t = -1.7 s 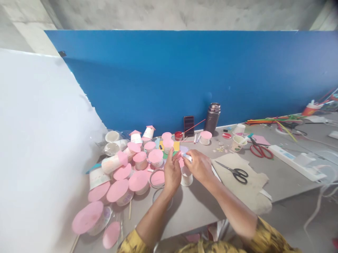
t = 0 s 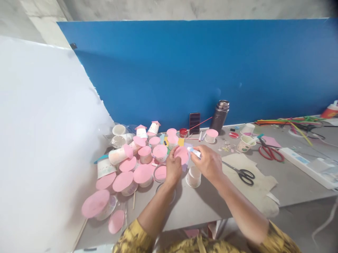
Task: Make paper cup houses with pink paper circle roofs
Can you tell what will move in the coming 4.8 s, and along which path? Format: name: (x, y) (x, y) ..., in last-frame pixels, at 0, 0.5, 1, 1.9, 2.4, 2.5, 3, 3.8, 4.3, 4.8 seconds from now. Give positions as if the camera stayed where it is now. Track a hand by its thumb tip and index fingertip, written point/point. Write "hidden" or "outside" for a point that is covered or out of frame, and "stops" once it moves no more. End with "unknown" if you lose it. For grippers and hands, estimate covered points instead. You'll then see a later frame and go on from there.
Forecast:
white glue tube: (195, 153) (191, 157) (195, 153) (191, 159) (200, 146) (195, 147) (201, 141) (191, 153) stops
pink paper circle roof: (182, 155) (184, 157) (181, 155) (183, 156) (186, 160) (187, 160) (190, 149) (186, 155) stops
left hand: (180, 159)/(180, 146) (182, 161)/(179, 144) (181, 158)/(177, 145) (183, 158)/(178, 145) (185, 161)/(182, 148) (184, 162)/(182, 147) (184, 152)/(183, 154) (183, 155)/(182, 154) (181, 155)/(181, 147) (182, 156)/(182, 146)
right hand: (192, 152)/(193, 151) (190, 156)/(190, 156) (192, 154)/(192, 153) (190, 159)/(189, 158) (195, 150)/(194, 144) (190, 151)/(191, 144) (195, 142)/(196, 141) (190, 153)/(189, 151) stops

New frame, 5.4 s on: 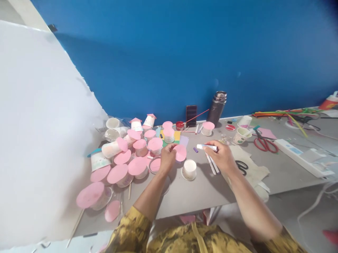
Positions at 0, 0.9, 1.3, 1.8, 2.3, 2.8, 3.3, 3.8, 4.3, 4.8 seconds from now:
white glue tube: (208, 148) (198, 160) (190, 163) (194, 152) (194, 165) (196, 152) (188, 159) (215, 155) (231, 160) (239, 159)
left hand: (176, 152)/(179, 146) (195, 178)/(186, 158) (192, 174)/(188, 162) (193, 174)/(188, 162) (192, 173)/(188, 162) (193, 175)/(188, 162) (192, 173)/(188, 159) (181, 172)/(180, 156) (179, 157)/(179, 159) (178, 153)/(176, 156)
right hand: (204, 147)/(205, 147) (193, 163)/(195, 163) (187, 168)/(186, 166) (190, 156)/(193, 157) (190, 169)/(191, 169) (193, 156)/(195, 157) (185, 163)/(186, 164) (214, 157)/(213, 153) (231, 162)/(230, 158) (241, 164)/(235, 159)

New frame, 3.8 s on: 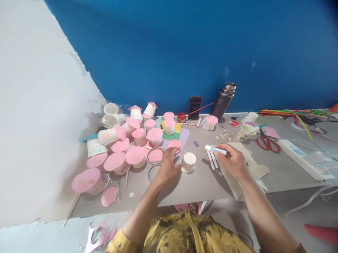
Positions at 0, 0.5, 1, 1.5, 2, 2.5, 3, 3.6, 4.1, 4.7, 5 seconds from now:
white glue tube: (216, 150) (232, 156) (241, 156) (217, 149) (211, 150) (209, 150) (211, 153) (209, 152) (203, 151) (202, 150) (210, 151)
pink paper circle roof: (175, 145) (176, 145) (176, 142) (190, 154) (190, 157) stops
left hand: (179, 163)/(180, 148) (178, 149)/(178, 151) (177, 144)/(175, 148) (185, 152)/(177, 158) (185, 154)/(177, 160) (186, 156)/(183, 147) (194, 161)/(193, 149) (191, 159)/(191, 148) (180, 154)/(177, 149) (186, 157)/(182, 147) (193, 162)/(193, 150)
right hand: (215, 151)/(214, 147) (232, 158)/(230, 154) (242, 161)/(236, 155) (213, 153)/(211, 153) (205, 153)/(206, 155) (203, 153)/(204, 155) (205, 156)/(205, 158) (204, 154)/(204, 157) (196, 153)/(199, 154) (195, 153)/(198, 155) (203, 153)/(205, 155)

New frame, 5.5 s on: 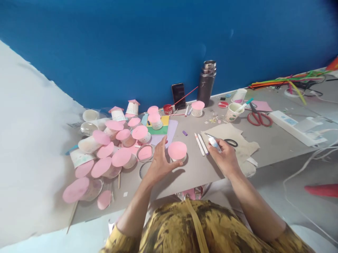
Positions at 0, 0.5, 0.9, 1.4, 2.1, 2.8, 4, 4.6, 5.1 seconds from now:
white glue tube: (214, 143) (212, 146) (209, 139) (194, 119) (189, 120) (190, 128) (187, 154) (193, 148) (192, 156)
pink paper circle roof: (177, 150) (178, 150) (166, 141) (172, 134) (174, 133) (188, 145) (177, 162) (178, 141) (172, 147)
decorated white paper cup: (178, 157) (179, 157) (175, 151) (175, 150) (176, 150) (180, 151) (160, 161) (177, 155) (177, 155)
left hand: (181, 162)/(167, 135) (180, 159)/(164, 137) (167, 147)/(166, 134) (166, 142)/(174, 134) (167, 140)/(176, 134) (171, 145)/(171, 136) (157, 164)/(144, 146) (169, 157)/(161, 143) (164, 152)/(162, 156)
right hand: (209, 146)/(209, 145) (206, 148)/(206, 148) (202, 143)/(203, 142) (186, 123)/(185, 124) (180, 126)/(179, 129) (179, 132)/(180, 129) (183, 159)/(191, 164) (187, 140)/(186, 141) (185, 147)/(183, 147)

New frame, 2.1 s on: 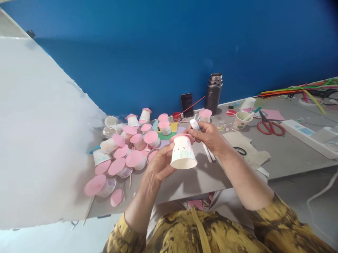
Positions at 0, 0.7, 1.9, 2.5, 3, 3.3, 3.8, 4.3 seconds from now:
white glue tube: (195, 126) (197, 133) (194, 159) (199, 152) (199, 160) (202, 151) (194, 152) (196, 149)
pink paper circle roof: (182, 138) (194, 149) (184, 167) (185, 146) (180, 151) stops
decorated white paper cup: (183, 153) (187, 155) (167, 164) (184, 159) stops
left hand: (176, 143)/(184, 138) (179, 148)/(179, 141) (166, 166)/(155, 149) (177, 161)/(169, 147) (172, 155)/(170, 159) (176, 156)/(173, 160) (177, 155)/(173, 159) (178, 154)/(173, 146)
right hand: (187, 131)/(186, 134) (187, 136)/(187, 134) (190, 164)/(198, 169) (194, 145)/(193, 146) (192, 152)/(190, 151) (193, 151)/(194, 153) (188, 150)/(185, 146) (188, 148)/(187, 146)

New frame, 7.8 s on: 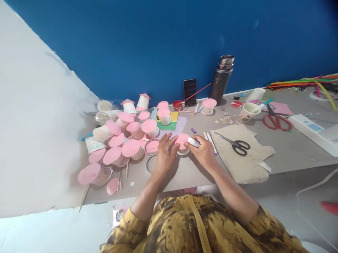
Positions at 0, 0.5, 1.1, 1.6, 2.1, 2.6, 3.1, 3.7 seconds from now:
white glue tube: (193, 142) (194, 142) (200, 139) (194, 147) (192, 143) (215, 144) (226, 155) (222, 155)
pink paper circle roof: (182, 141) (182, 140) (181, 140) (181, 141) (180, 140) (182, 140) (172, 131) (142, 117)
decorated white paper cup: (183, 150) (183, 150) (183, 150) (183, 150) (183, 150) (182, 149) (181, 140) (157, 131)
left hand: (177, 143)/(178, 137) (176, 144)/(177, 138) (172, 149)/(175, 142) (176, 155)/(179, 145) (178, 153)/(178, 142) (180, 152)/(168, 132) (175, 137)/(165, 125) (142, 124)/(150, 121)
right hand: (186, 142)/(188, 142) (185, 142)/(186, 139) (190, 139)/(190, 137) (189, 145)/(187, 143) (186, 142)/(186, 137) (206, 143)/(206, 142) (217, 152)/(216, 151) (213, 153)/(214, 154)

